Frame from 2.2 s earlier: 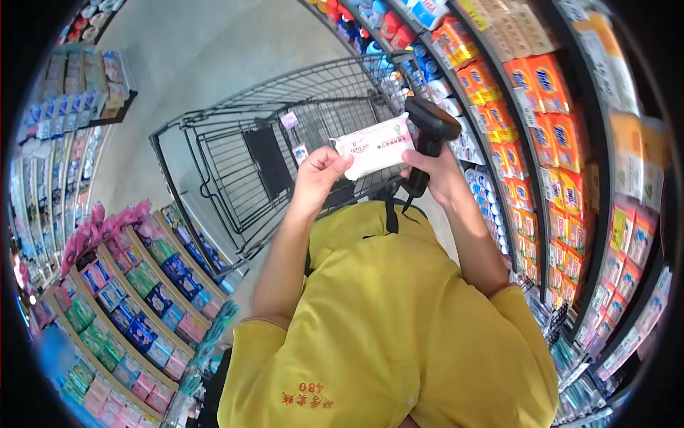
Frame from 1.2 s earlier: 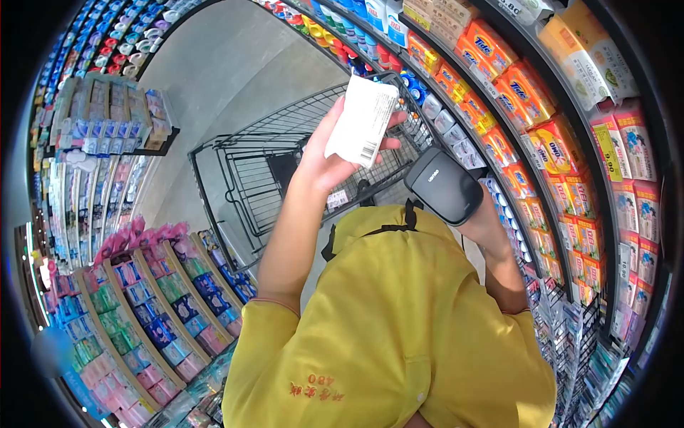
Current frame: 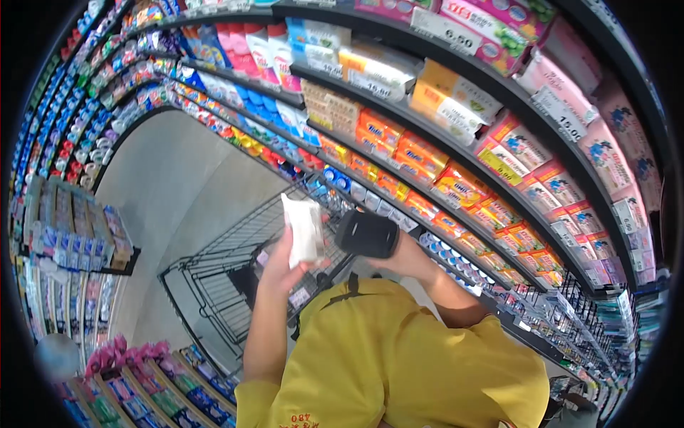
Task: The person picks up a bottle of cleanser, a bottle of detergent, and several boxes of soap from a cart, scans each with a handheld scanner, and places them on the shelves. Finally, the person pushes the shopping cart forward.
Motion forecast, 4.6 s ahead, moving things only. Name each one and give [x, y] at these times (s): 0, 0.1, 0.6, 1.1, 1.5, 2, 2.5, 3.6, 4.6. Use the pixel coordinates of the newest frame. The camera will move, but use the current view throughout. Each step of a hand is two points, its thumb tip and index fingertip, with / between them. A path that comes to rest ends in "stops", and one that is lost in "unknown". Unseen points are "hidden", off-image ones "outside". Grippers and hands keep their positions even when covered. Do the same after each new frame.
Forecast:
white and pink soap pack: [303, 230] [317, 238] [355, 242] [377, 191] [427, 163] [588, 117] [594, 71] hidden hidden
black handheld barcode scanner: [367, 234] [376, 217] [376, 209] [449, 175] [492, 201] [609, 212] [625, 145] [405, 240] [381, 270]
black wire shopping cart: [256, 273] [256, 273] [256, 273] [256, 273] [256, 273] [256, 273] [256, 273] [256, 273] [286, 287]
left hand: [286, 222]/[314, 214] [307, 235]/[324, 223] [345, 262]/[353, 217] [344, 193]/[352, 177] [399, 179]/[381, 150] [548, 120]/[556, 90] [556, 72]/[563, 32] [315, 302]/[312, 297] [332, 330]/[334, 317]
right hand: [366, 252]/[363, 238] [369, 236]/[368, 232] [365, 233]/[363, 215] [415, 199]/[424, 175] [456, 203]/[466, 182] [584, 175]/[605, 159] [606, 131]/[615, 108] [401, 255]/[401, 249] [378, 278]/[377, 277]

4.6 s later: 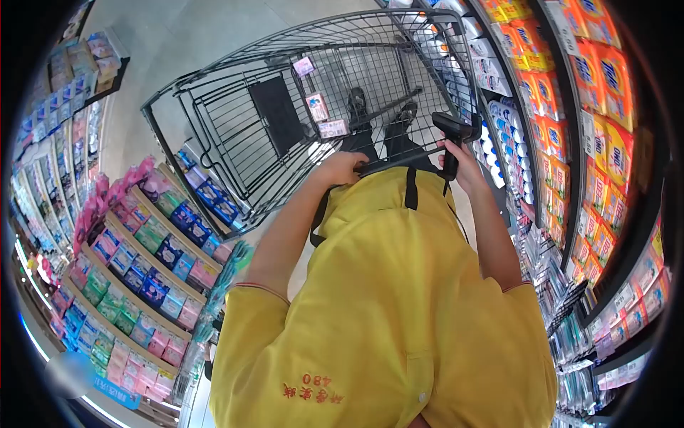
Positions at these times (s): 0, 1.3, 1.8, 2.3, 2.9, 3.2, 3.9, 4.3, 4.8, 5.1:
pink soap pack with blue figure: [316, 107] [314, 97] [331, 96] [342, 108] [529, 265] [546, 272] [545, 286] [555, 296] [563, 332] [583, 349]
black handheld barcode scanner: [454, 132] [396, 117] [395, 126] [442, 117] [561, 211] [577, 227] [598, 267] [560, 299] [560, 325] [568, 326]
left hand: [359, 179]/[366, 160] [330, 107]/[311, 109] [343, 99]/[333, 102] [345, 109]/[354, 101] [505, 256]/[520, 214] [515, 256]/[549, 247] [534, 304]/[562, 238] [535, 334]/[578, 260] [558, 344]/[597, 272] [585, 349]/[609, 309]
right hand: [448, 142]/[443, 136] [395, 129]/[400, 133] [393, 141]/[398, 143] [434, 140]/[431, 128] [544, 227]/[541, 207] [552, 248]/[557, 223] [568, 279]/[583, 260] [541, 309]/[558, 295] [541, 322]/[573, 319] [560, 323]/[585, 313]

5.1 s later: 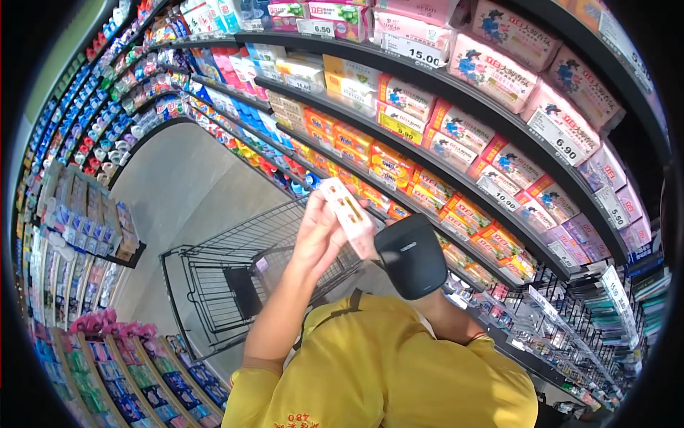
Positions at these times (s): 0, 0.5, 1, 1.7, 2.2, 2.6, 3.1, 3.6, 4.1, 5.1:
pink soap pack with blue figure: [348, 217] [468, 138] [511, 56] [506, 35] stops
pink soap pack with blue figure: [287, 303] [287, 303] [287, 303] [287, 303] [287, 303] [287, 303] [287, 303] [287, 303] [291, 308] [268, 265]
black handheld barcode scanner: [410, 256] [523, 227] [573, 110] [565, 93] [567, 103] [363, 223] [319, 267] [321, 267] [323, 266] [319, 257]
left hand: [330, 209]/[340, 189] [423, 143]/[400, 94] [485, 52]/[474, 19] [475, 50]/[459, 18] [448, 80]/[441, 43] [314, 266]/[317, 261] [284, 304]/[282, 304] [283, 304]/[283, 301] [287, 306]/[288, 305] [256, 245]/[280, 246]
right hand: [382, 256]/[387, 225] [479, 196]/[496, 181] [532, 107]/[544, 98] [527, 89]/[536, 74] [524, 99]/[540, 80] [360, 239]/[364, 226] [318, 277]/[322, 277] [317, 276]/[320, 276] [318, 274]/[322, 275] [318, 271]/[320, 261]

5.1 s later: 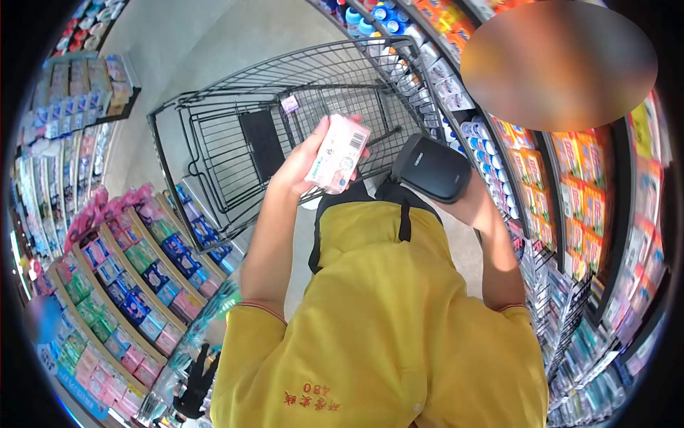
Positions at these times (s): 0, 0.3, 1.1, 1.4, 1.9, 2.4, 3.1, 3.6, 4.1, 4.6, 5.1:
pink soap pack with blue figure: [339, 153] [392, 184] [490, 227] [550, 242] [644, 315] hidden hidden hidden hidden hidden hidden
black handheld barcode scanner: [432, 168] [489, 247] [523, 280] [544, 268] [620, 333] hidden hidden hidden hidden hidden [404, 158]
left hand: [321, 115]/[360, 120] [385, 128]/[424, 137] [492, 192]/[499, 169] [566, 250]/[561, 192] unknown
right hand: [427, 192]/[430, 173] [479, 268]/[489, 244] [501, 281]/[531, 259] [532, 254]/[548, 238] [624, 311]/[636, 317] unknown

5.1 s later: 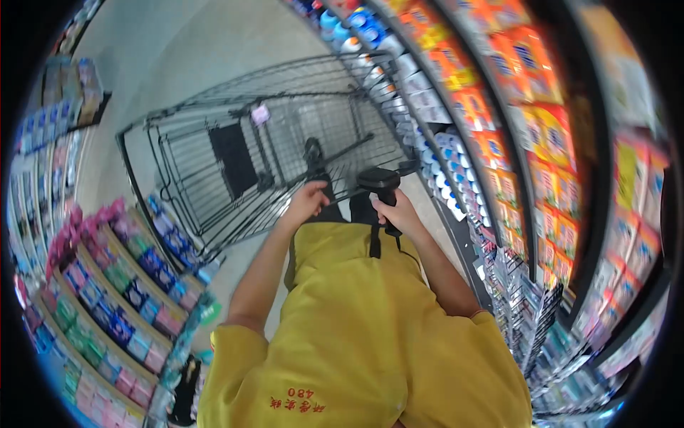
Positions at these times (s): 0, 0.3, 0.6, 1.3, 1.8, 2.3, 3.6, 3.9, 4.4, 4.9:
small purple soap box: [260, 114] [260, 114] [260, 114] [275, 109] [333, 147] [433, 238] [551, 317] [559, 332] [587, 333] [603, 338]
black handheld barcode scanner: [379, 183] [345, 181] [353, 167] [357, 166] [403, 197] [491, 267] [549, 309] [552, 310] [577, 345] [587, 365]
left hand: [321, 193]/[325, 183] [279, 161]/[282, 155] [263, 136]/[256, 129] [281, 113]/[272, 108] [313, 130]/[347, 121] [431, 272]/[442, 175] [539, 357]/[568, 272] [548, 366]/[577, 290] [567, 347]/[605, 343] [588, 359]/[617, 362]
right hand: [375, 203]/[377, 195] [346, 196]/[352, 189] [349, 181]/[351, 179] [353, 179]/[352, 179] [399, 217]/[401, 194] [471, 285]/[472, 278] [528, 320]/[539, 307] [531, 320]/[543, 308] [567, 344]/[582, 332] [590, 355]/[599, 350]

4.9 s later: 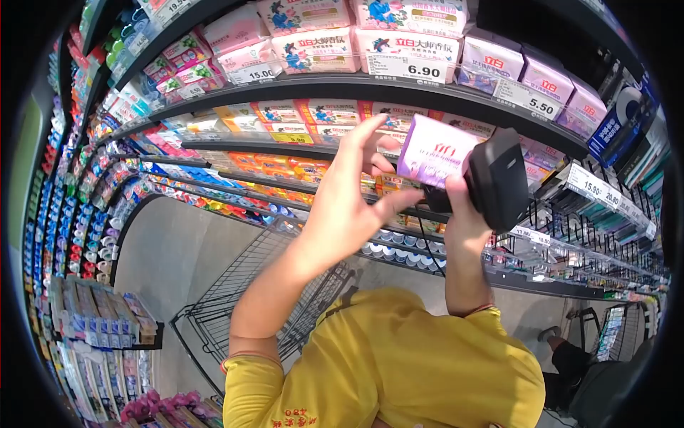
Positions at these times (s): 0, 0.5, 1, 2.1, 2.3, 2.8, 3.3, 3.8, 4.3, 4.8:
small purple soap box: [438, 153] [443, 135] [554, 83] [552, 39] stops
black handheld barcode scanner: [496, 180] [509, 178] [594, 159] [595, 88] [596, 89] [607, 156] [363, 253] [325, 282] [313, 285] [307, 286]
black wire shopping cart: [256, 305] [256, 305] [256, 305] [256, 305] [256, 305] [256, 305] [262, 304] [259, 309] [266, 324] [261, 326]
left hand: [409, 190]/[396, 123] [420, 154]/[414, 117] [513, 95]/[514, 54] [544, 89]/[528, 79] [542, 90]/[528, 80] [453, 170]/[464, 110] [265, 346]/[256, 344] [270, 373]/[271, 374] [285, 384]/[287, 383] [278, 386]/[280, 384]
right hand: [447, 178]/[466, 155] [463, 173]/[476, 155] [553, 135]/[569, 117] [567, 93]/[570, 72] [569, 92]/[574, 70] [581, 141]/[595, 111] [361, 267]/[364, 268] [326, 291]/[330, 290] [313, 295]/[319, 292] [307, 295]/[313, 293]

